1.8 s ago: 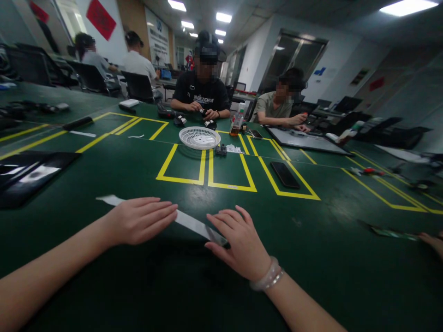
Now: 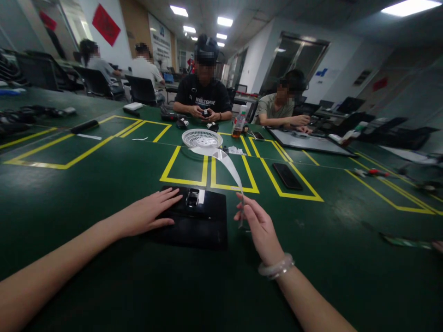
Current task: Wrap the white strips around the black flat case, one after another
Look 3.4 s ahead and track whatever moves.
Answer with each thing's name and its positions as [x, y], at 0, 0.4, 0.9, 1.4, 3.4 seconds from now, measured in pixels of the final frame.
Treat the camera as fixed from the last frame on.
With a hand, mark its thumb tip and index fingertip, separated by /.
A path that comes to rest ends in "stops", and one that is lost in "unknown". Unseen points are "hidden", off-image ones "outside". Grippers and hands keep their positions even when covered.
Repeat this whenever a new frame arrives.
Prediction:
black flat case: [188, 218] [186, 216] [186, 216] [186, 215] [35, 173]
white flat ribbon strip: [235, 175] [187, 214] [184, 222] [184, 223] [67, 168]
left hand: [172, 216]/[180, 194] [139, 170]/[148, 166] [171, 228]/[181, 225] [176, 249]/[195, 213] [81, 170]/[73, 174]
right hand: [245, 205]/[235, 195] [216, 230]/[209, 218] [215, 236]/[206, 226] [209, 239]/[205, 216] [215, 237]/[209, 216]

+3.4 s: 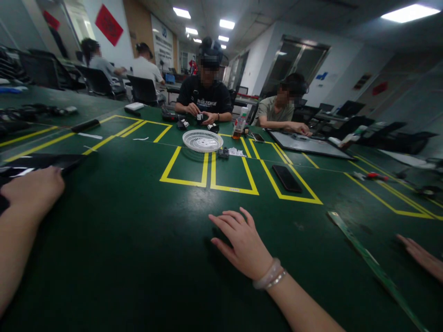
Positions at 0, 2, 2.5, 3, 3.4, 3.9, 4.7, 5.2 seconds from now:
black flat case: [36, 172] hidden [181, 201] [189, 214] [188, 214] [188, 214] [188, 215] [167, 191]
white flat ribbon strip: [68, 167] [230, 192] [250, 196] [231, 161] [185, 218] [184, 219] [185, 219] [164, 196]
right hand: [214, 239]/[209, 217] [245, 206]/[234, 202] [253, 198]/[251, 190] [230, 218]/[222, 200] [230, 226]/[213, 220] [229, 226]/[215, 215] [218, 227]/[211, 209] [220, 228]/[215, 210]

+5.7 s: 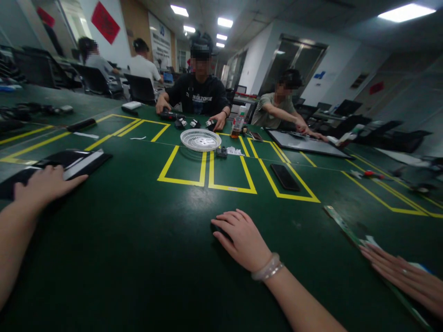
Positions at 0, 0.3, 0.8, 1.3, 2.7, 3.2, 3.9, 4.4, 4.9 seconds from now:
black flat case: [61, 170] [34, 170] [34, 174] [34, 174] [77, 172] [186, 207] stops
white flat ribbon strip: [75, 169] [50, 166] [111, 188] [182, 214] [252, 194] [263, 180] [183, 212] stops
left hand: [92, 172]/[62, 169] [66, 177]/[33, 179] unknown
right hand: [217, 232]/[211, 222] [217, 233]/[211, 224] [217, 234]/[211, 224] [213, 240]/[207, 212] [254, 194]/[245, 191] [252, 198]/[245, 188] [223, 222]/[207, 216] [209, 232]/[206, 214] [217, 227]/[213, 208]

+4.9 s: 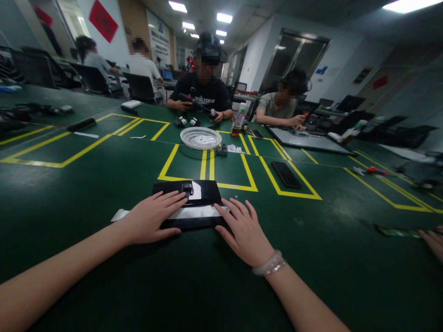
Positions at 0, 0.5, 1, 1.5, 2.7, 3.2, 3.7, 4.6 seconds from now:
black flat case: [186, 205] [145, 177] [99, 175] [28, 171] [28, 171] [95, 175] [137, 177] [190, 213]
white flat ribbon strip: [181, 213] [148, 183] [110, 175] [66, 167] [244, 189] [251, 197] [259, 192] [186, 220]
left hand: [181, 230]/[188, 199] [150, 191]/[147, 172] unknown
right hand: [218, 225]/[214, 206] [220, 227]/[215, 214] [220, 230]/[215, 220] [220, 230]/[214, 220] [255, 194]/[239, 195] [254, 197]/[246, 191] [261, 190]/[253, 187] [215, 229]/[208, 222]

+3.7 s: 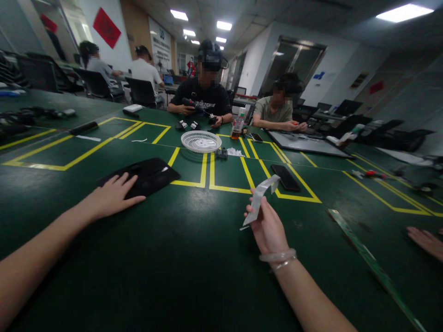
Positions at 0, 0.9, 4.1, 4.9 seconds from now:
black flat case: [138, 180] [34, 177] stops
white flat ribbon strip: [258, 196] [186, 223] [53, 160] [217, 188]
left hand: [145, 194]/[136, 175] [178, 248]/[193, 232] [83, 165]/[81, 168] [135, 181]/[134, 164]
right hand: [260, 193]/[253, 190] [215, 231]/[209, 225] [220, 235]/[211, 221] [238, 209]/[229, 214]

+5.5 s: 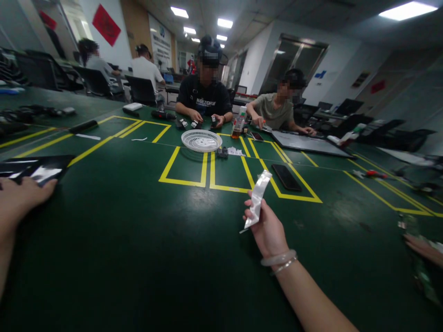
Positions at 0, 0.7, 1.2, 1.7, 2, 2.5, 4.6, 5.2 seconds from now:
black flat case: [123, 195] [190, 209] [187, 208] [187, 208] [189, 208] [185, 206] [46, 180] [85, 178]
white flat ribbon strip: [257, 197] [280, 183] [189, 210] [187, 218] [187, 217] [184, 212] [191, 223] [243, 201]
right hand: [259, 196]/[250, 194] [263, 199]/[261, 185] [221, 218]/[212, 210] [220, 229]/[210, 217] [225, 224]/[216, 206] [225, 226]/[217, 206] [223, 230]/[216, 232] [243, 206]/[238, 196]

